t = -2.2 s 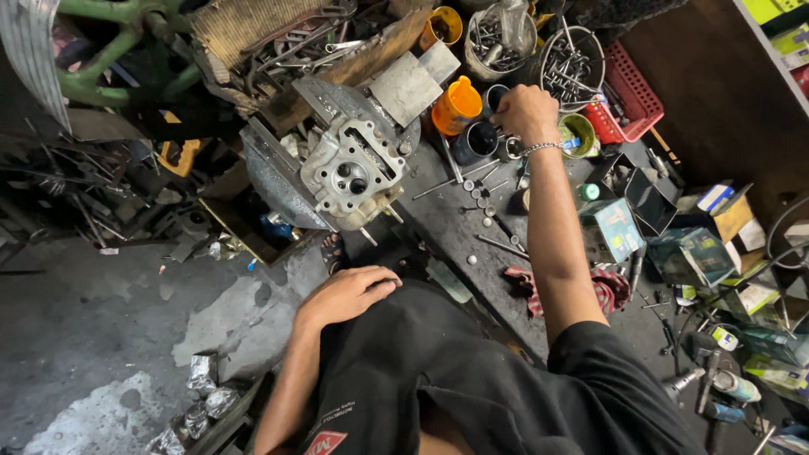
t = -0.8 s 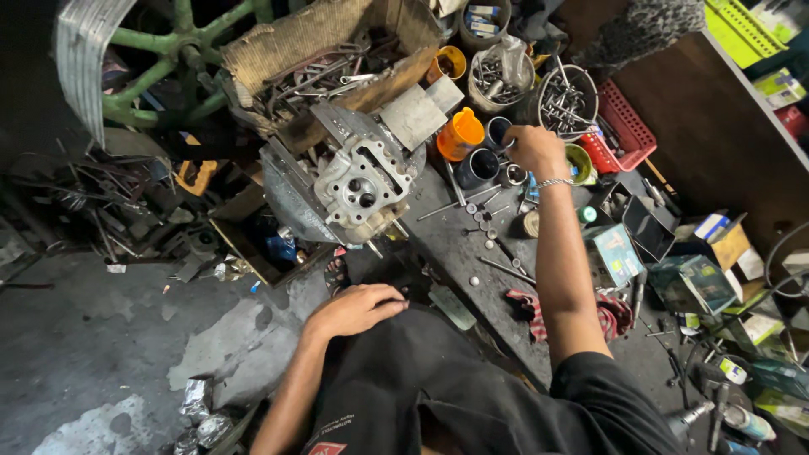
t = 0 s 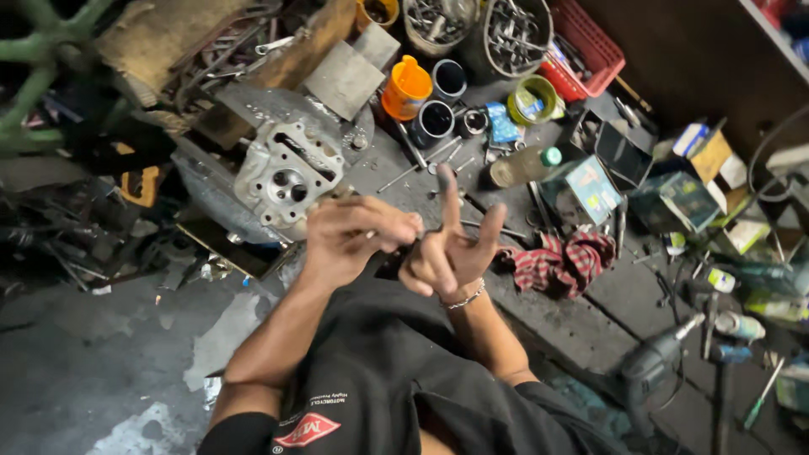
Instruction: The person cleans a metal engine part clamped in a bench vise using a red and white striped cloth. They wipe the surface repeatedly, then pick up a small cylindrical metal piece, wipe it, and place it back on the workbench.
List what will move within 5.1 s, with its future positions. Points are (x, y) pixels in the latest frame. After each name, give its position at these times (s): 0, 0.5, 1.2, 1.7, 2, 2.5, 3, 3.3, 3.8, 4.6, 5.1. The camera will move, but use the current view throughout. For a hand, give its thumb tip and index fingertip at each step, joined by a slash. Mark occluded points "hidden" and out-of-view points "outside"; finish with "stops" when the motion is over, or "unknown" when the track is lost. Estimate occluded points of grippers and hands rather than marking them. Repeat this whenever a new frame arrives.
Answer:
small metal engine valve: hidden (442, 226) (428, 216) (415, 208) (441, 227) (440, 224) (458, 232) (448, 228) (454, 232) (417, 230) (407, 230)
left hand: (398, 232)/(402, 231) (442, 231)/(446, 226) (429, 221)/(417, 222) (427, 217)/(394, 212) (444, 234)/(419, 226) (451, 232)/(419, 226) (464, 239)/(435, 235) (452, 231)/(427, 229) (458, 242)/(427, 235) (420, 244)/(413, 240) (393, 301)/(417, 304)
right hand: (508, 204)/(446, 166) (515, 275)/(469, 205) (456, 273)/(452, 195) (412, 253)/(442, 199) (489, 262)/(467, 200) (446, 264)/(465, 217) (448, 284)/(458, 227) (460, 287)/(488, 212) (485, 292)/(481, 230) (434, 256)/(443, 207) (463, 97)/(458, 88)

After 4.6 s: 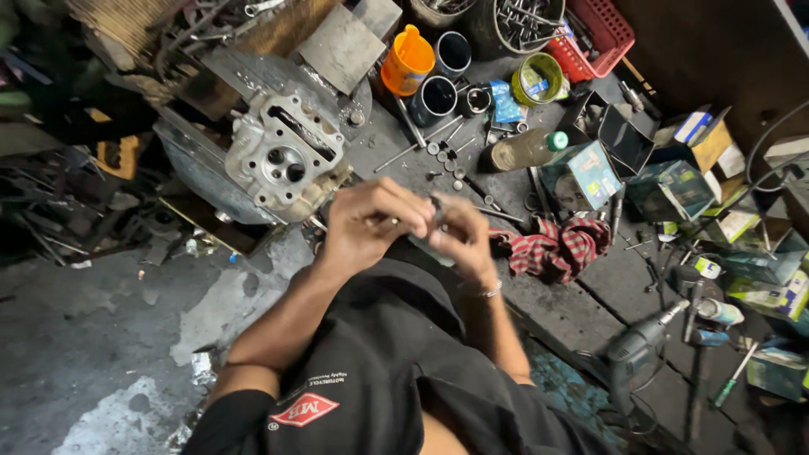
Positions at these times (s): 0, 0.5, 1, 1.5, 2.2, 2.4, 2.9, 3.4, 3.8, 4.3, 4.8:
small metal engine valve: (420, 214) (410, 214) (399, 215) (388, 215) (443, 204) (437, 195) (440, 200) (427, 192) (441, 206) (427, 203) (439, 209)
left hand: (422, 228)/(415, 224) (391, 285)/(417, 289) (378, 284)/(386, 276) (388, 217)/(379, 210) (445, 208)/(434, 204) (444, 205)/(422, 201) (440, 206)/(420, 201) (428, 201)/(414, 195) (439, 217)/(426, 209) (429, 216)/(410, 207) (443, 218)/(419, 211)
right hand: (433, 240)/(444, 189) (467, 73)/(462, 62) (483, 53)/(476, 34) (518, 174)/(445, 135) (503, 256)/(468, 180) (482, 252)/(471, 178) (491, 227)/(474, 170) (449, 208)/(420, 211) (489, 240)/(461, 178) (455, 250)/(459, 190) (505, 229)/(478, 170)

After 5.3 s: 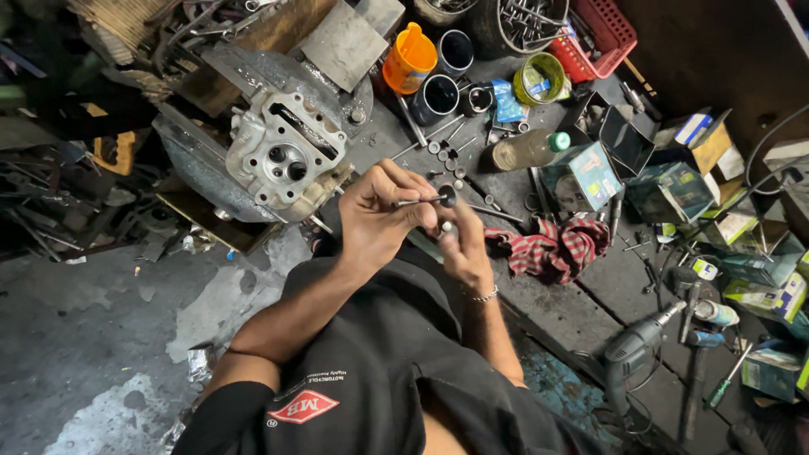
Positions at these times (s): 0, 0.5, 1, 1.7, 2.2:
small metal engine valve: (427, 200) (434, 209) (443, 216) (408, 217) (356, 125)
left hand: (431, 211)/(410, 204) (434, 221)/(411, 216) (445, 229)/(419, 221) (397, 251)/(398, 258) (310, 242)/(317, 252)
right hand: (451, 242)/(457, 185) (422, 242)/(448, 194) (485, 287)/(480, 197) (425, 238)/(437, 226) (349, 135)/(383, 100)

